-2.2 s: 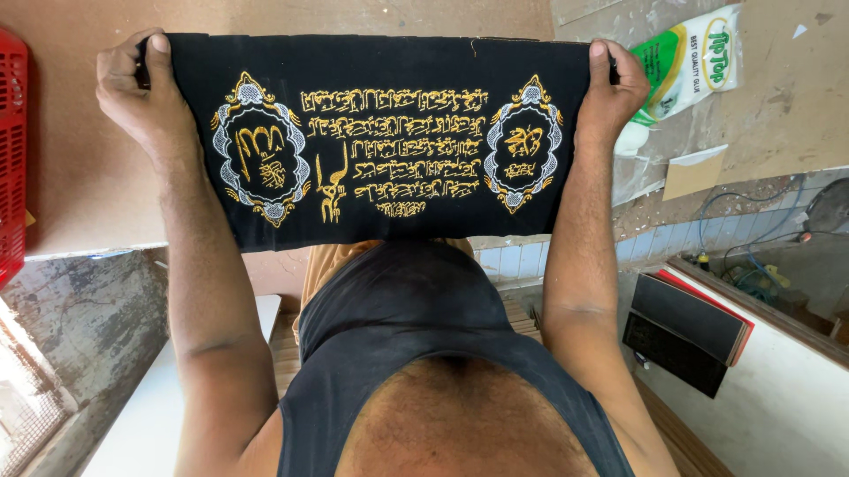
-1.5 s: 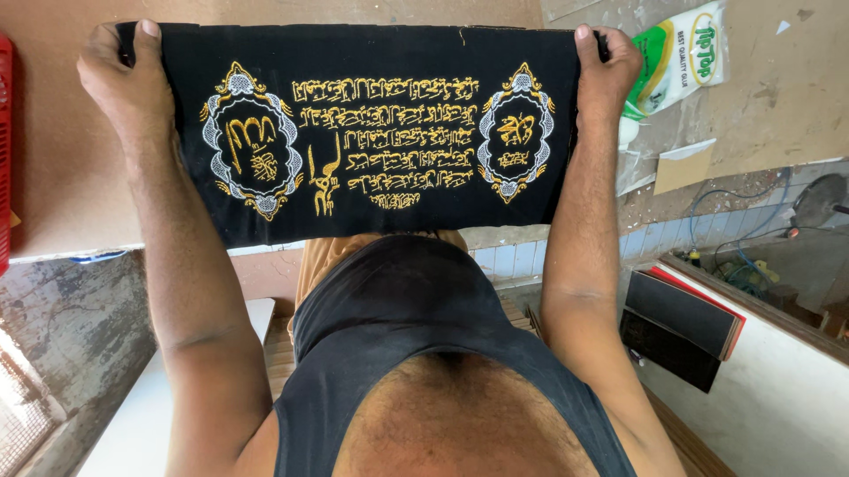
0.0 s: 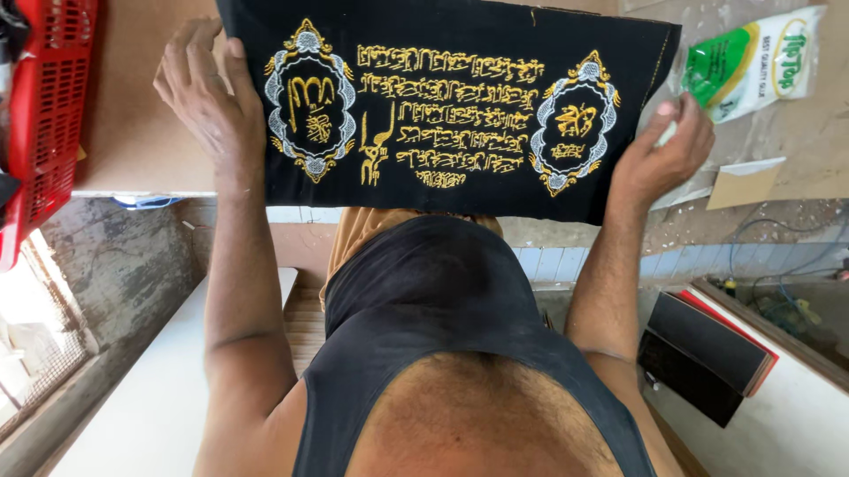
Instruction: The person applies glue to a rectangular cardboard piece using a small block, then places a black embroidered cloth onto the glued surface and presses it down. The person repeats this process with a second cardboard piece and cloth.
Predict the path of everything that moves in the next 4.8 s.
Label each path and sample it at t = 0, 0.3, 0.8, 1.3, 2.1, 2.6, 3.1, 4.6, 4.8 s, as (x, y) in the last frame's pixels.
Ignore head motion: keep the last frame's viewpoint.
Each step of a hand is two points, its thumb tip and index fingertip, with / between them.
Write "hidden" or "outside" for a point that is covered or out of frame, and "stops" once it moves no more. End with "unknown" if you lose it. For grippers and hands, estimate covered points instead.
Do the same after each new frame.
black embroidered cloth panel: (444, 111) (451, 106) (449, 107) (458, 100) (460, 110) (459, 102) (471, 105) (478, 117) (477, 120)
left hand: (245, 46)/(223, 26) (364, 83)/outside (363, 83)/outside (359, 63)/outside (371, 66)/outside (385, 65)/outside (627, 159)/(608, 91) (646, 209)/(637, 134) (636, 194)/(635, 135)
right hand: (660, 105)/(680, 94) (566, 99)/(644, 43) (569, 107)/(645, 44) (349, 135)/(395, 40) (501, 117)/(587, 59) (605, 150)/(682, 117) (661, 146)/(644, 162) unknown

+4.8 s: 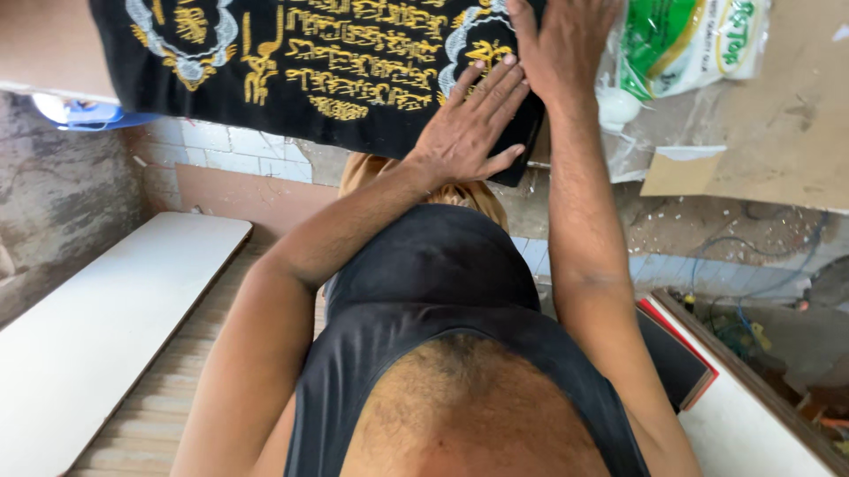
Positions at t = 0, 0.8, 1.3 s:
black embroidered cloth panel: (338, 40) (336, 20) (344, 19)
left hand: (517, 147)/(517, 79) outside outside

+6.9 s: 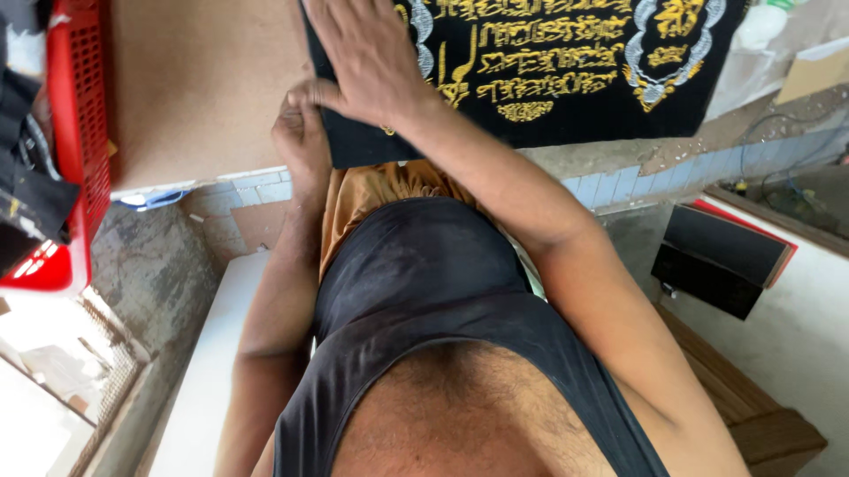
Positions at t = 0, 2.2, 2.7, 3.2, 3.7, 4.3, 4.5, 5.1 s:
black embroidered cloth panel: (531, 40) (457, 55) (478, 78) (503, 63) (497, 49) (520, 74) (520, 76) (534, 115)
left hand: (306, 88)/(325, 110) outside (462, 57)/outside (414, 17)/outside outside (431, 123)/(365, 88) (392, 136)/(323, 113) (484, 209)/(476, 213)
right hand: (291, 90)/outside (567, 131)/(650, 90) (420, 86)/outside outside (632, 111)/(708, 81) (600, 111)/(670, 63) (602, 109)/(670, 60) (688, 188)/(694, 163)

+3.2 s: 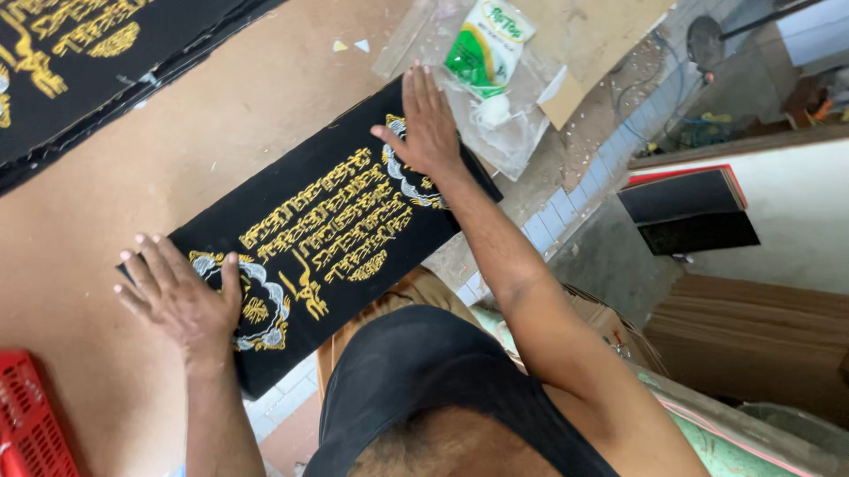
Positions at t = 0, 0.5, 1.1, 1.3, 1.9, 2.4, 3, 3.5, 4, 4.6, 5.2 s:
black embroidered cloth panel: (322, 228) (309, 225) (341, 224) (338, 228) (377, 237) (236, 119) (151, 8) hidden hidden hidden hidden
small cardboard glue spreader: (561, 98) (561, 98) (561, 98) (561, 98) (561, 98) (561, 98) (561, 98) (561, 98) (613, 7) (576, 48) (578, 99)
left hand: (231, 253)/(152, 236) (210, 249)/(132, 238) (304, 292)/(241, 302) (277, 323)/(216, 342) (391, 321)/(391, 324) (270, 224)/(263, 234) (122, 15)/(122, 23) (166, 46)/(166, 68) (197, 272)/(194, 284) (221, 300)/(212, 321) (226, 222)/(189, 204)
right hand: (373, 129)/(412, 69) (443, 191)/(478, 140) (418, 208)/(442, 149) (416, 206)/(440, 147) (535, 206)/(532, 181) (529, 140)/(513, 115) (514, 145)/(511, 139) (556, 99)/(554, 107) (583, 57)/(585, 49) (551, 95)/(538, 82) (548, 144)/(535, 137)

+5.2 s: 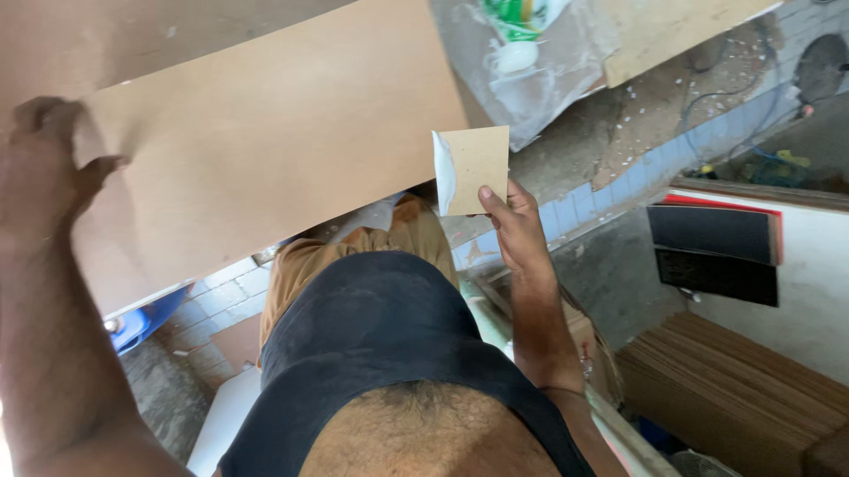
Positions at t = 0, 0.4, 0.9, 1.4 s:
small cardboard glue spreader: (471, 170) (328, 226) (254, 212) (239, 240)
left hand: (122, 166)/(82, 136) (172, 140)/(103, 87) (197, 114)/(131, 77) (185, 117)/(121, 72)
right hand: (483, 188)/(475, 174) (336, 240)/(313, 226) (253, 251)/(247, 235) (228, 273)/(230, 264)

